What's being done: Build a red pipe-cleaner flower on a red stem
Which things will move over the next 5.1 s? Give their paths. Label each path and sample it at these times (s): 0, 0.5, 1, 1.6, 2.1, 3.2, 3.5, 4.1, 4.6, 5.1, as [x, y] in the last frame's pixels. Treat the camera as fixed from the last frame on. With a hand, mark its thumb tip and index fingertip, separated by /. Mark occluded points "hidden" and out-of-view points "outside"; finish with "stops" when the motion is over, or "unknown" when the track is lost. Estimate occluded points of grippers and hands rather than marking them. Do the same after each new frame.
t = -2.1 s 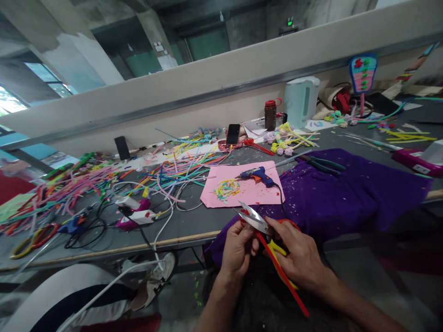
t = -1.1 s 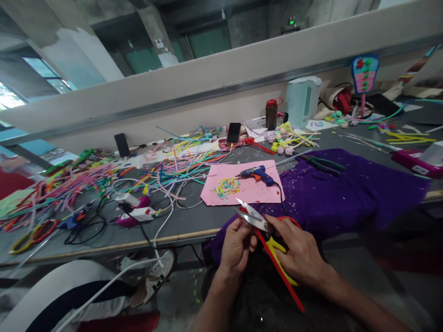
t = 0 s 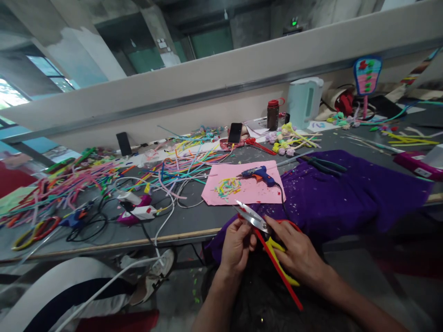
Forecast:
red pipe-cleaner flower with stem: [258, 235] [256, 235] [257, 236] [256, 235] [248, 228] [240, 227] [238, 227] [242, 230] [232, 215] [229, 215]
scissors with red and yellow handles: [269, 232] [269, 234] [269, 236] [269, 236] [276, 238] [280, 221] [293, 218] [275, 234] [266, 237] [264, 239]
left hand: [251, 220]/[251, 224] [249, 220]/[248, 224] [247, 220]/[247, 223] [247, 219]/[247, 224] [241, 218]/[244, 223] [237, 216]/[238, 220] [235, 214]/[235, 216] [239, 217]/[237, 216] [244, 219]/[241, 213] [243, 220]/[239, 215]
right hand: [276, 246]/[266, 219] [278, 248]/[266, 221] [277, 247]/[266, 222] [277, 248]/[266, 222] [276, 252]/[270, 225] [272, 234]/[268, 213] [281, 229]/[279, 206] [270, 248]/[265, 220] [265, 252]/[261, 223] [263, 253]/[259, 225]

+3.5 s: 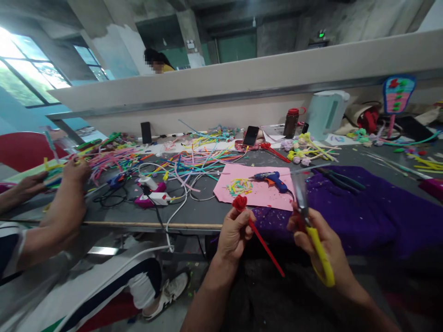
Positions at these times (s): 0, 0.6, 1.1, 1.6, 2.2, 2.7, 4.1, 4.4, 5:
red pipe-cleaner flower with stem: [251, 224] [254, 228] [246, 211] [243, 212] [243, 213] [244, 212] [251, 216] [249, 218] [249, 220]
scissors with red and yellow handles: [307, 224] [286, 238] [276, 239] [273, 241] [272, 242] [272, 241] [284, 240] stops
left hand: [250, 211]/[249, 214] [253, 215]/[250, 214] [258, 217]/[254, 212] [257, 219]/[252, 213] [255, 218]/[252, 217] [256, 218]/[253, 216] [257, 224]/[256, 217] [257, 224]/[256, 219] [257, 226]/[256, 223]
right hand: [294, 233]/[293, 210] [280, 250]/[277, 222] [273, 253]/[272, 224] [271, 255]/[271, 226] [269, 256]/[269, 227] [271, 255]/[270, 228] [284, 252]/[282, 224] [282, 254]/[279, 225] [282, 253]/[278, 226]

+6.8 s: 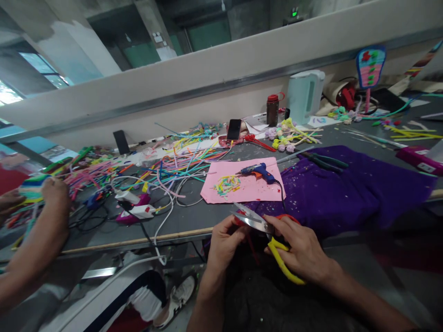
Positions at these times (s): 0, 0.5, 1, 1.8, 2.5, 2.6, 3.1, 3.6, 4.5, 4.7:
red pipe-cleaner flower with stem: [239, 222] [241, 219] [231, 214] [228, 208] [231, 211] [231, 211] [230, 211] [230, 212] [226, 208] [222, 207]
scissors with red and yellow handles: [271, 233] [273, 233] [276, 235] [272, 236] [264, 232] [262, 231] [261, 232] [261, 232] [271, 232] [270, 233]
left hand: [249, 229]/[249, 226] [249, 228]/[248, 222] [240, 220]/[238, 219] [235, 215]/[234, 216] [241, 215]/[241, 215] [242, 216]/[242, 215] [241, 215]/[241, 216] [241, 215]/[241, 216] [230, 214]/[232, 216] [224, 214]/[228, 214]
right hand: [272, 247]/[266, 219] [275, 243]/[268, 218] [276, 249]/[271, 221] [271, 251]/[265, 223] [263, 244]/[260, 218] [262, 244]/[259, 218] [261, 245]/[258, 218] [261, 246]/[258, 220] [270, 249]/[266, 222] [269, 250]/[264, 224]

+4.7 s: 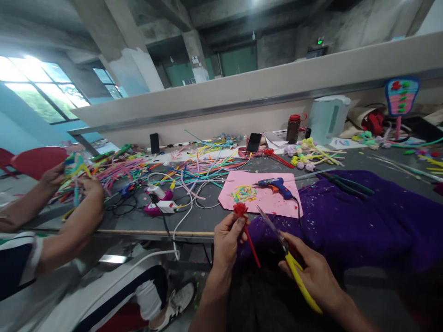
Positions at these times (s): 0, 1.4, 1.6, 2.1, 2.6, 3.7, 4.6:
red pipe-cleaner flower with stem: [242, 212] [243, 226] [243, 219] [252, 215] [251, 207] [258, 219] [279, 197]
scissors with red and yellow handles: [285, 246] [333, 211] [342, 204] stops
left hand: [243, 219]/[246, 219] [242, 216]/[243, 217] [242, 212]/[245, 212] [248, 210]/[252, 208] [257, 218]/[260, 212] [263, 228]/[266, 228] [284, 210]/[283, 211]
right hand: [283, 264]/[280, 236] [343, 220]/[330, 200] [351, 211]/[335, 193] [324, 216]/[316, 204] [262, 226]/[261, 233] [269, 243]/[267, 242] [291, 215]/[286, 224]

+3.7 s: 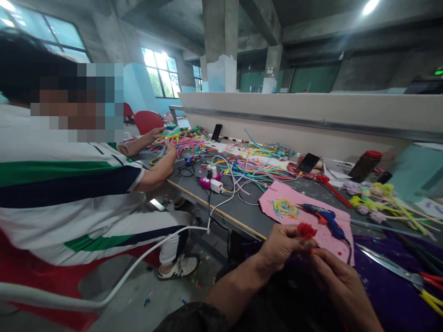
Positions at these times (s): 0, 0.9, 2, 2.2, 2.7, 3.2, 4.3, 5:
red pipe-cleaner flower with stem: [307, 233] [348, 223] [326, 228] [323, 226] [333, 229] [338, 228] [331, 231] [335, 232]
left hand: [318, 243]/[315, 245] [353, 238]/[348, 239] [334, 239]/[330, 239] [331, 238]/[327, 234] [335, 241]/[332, 243] unknown
right hand: [311, 262]/[306, 260] [359, 248]/[345, 254] [332, 250]/[324, 259] [329, 250]/[322, 257] [340, 247]/[335, 256] [346, 246]/[340, 256] [341, 250]/[329, 255] [344, 252]/[337, 261]

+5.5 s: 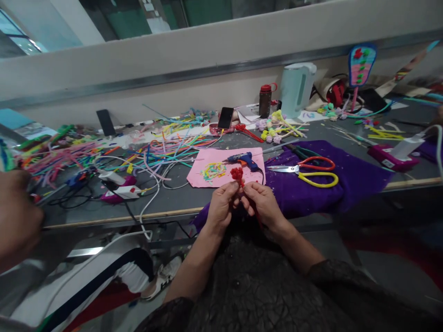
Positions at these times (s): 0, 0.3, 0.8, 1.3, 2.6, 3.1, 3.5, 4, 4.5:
red pipe-cleaner flower with stem: [238, 176] [232, 179] [226, 182] [231, 173] [220, 183] [227, 186] [229, 186] [229, 188] [220, 183]
left hand: [239, 184]/[243, 184] [238, 186]/[239, 185] [232, 187]/[232, 188] [232, 185]/[237, 184] [226, 188]/[226, 189] [231, 192]/[232, 193] [234, 192]/[234, 193] [233, 193]/[234, 192] [223, 186]/[227, 187]
right hand: [245, 187]/[243, 196] [240, 190]/[242, 199] [235, 192]/[236, 201] [237, 185]/[236, 195] [230, 193]/[228, 204] [233, 190]/[235, 190] [235, 189]/[237, 189] [234, 188]/[235, 192] [228, 196]/[229, 201]

